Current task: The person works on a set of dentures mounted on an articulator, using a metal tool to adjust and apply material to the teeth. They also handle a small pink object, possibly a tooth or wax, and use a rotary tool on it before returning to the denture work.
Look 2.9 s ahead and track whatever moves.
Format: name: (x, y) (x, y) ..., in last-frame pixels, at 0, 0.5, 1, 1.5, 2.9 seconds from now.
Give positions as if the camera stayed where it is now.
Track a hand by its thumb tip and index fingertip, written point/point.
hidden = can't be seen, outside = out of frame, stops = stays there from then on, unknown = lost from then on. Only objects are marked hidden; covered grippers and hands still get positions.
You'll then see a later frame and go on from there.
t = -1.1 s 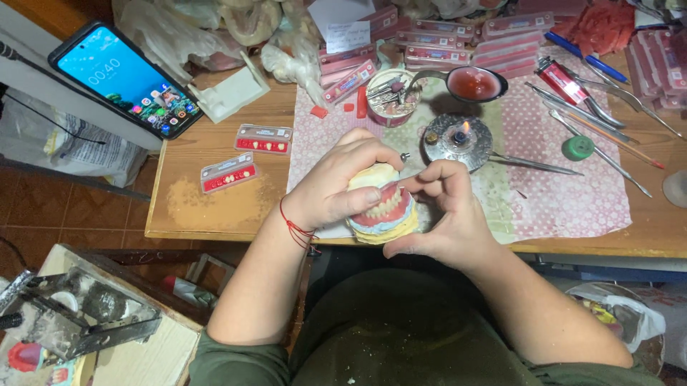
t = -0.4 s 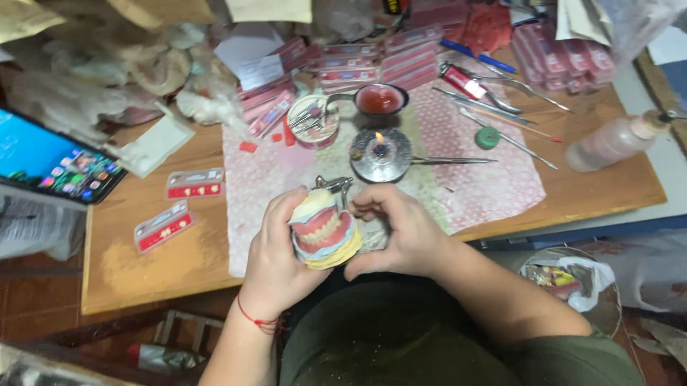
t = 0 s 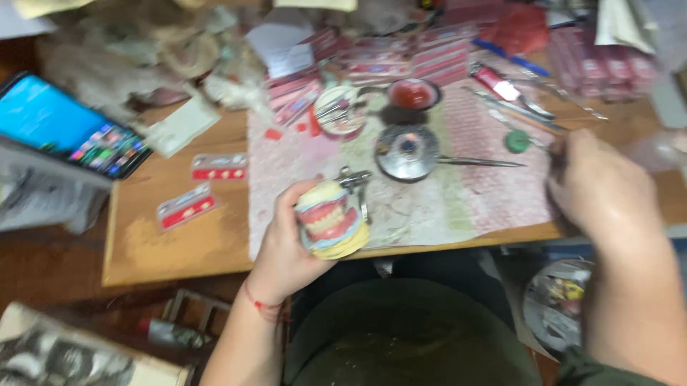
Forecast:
slim metal wax carving tool: (534, 140) (547, 144) (481, 208) (413, 248) (418, 223)
left hand: (351, 250)/(315, 184) (345, 259)/(310, 190) (346, 256)/(311, 195) (352, 258)/(311, 197) (350, 251)/(313, 201)
right hand: (554, 166)/(566, 151) (576, 162)/(573, 145) (465, 209)/(463, 208) (379, 249)/(390, 241) (382, 236)/(393, 229)

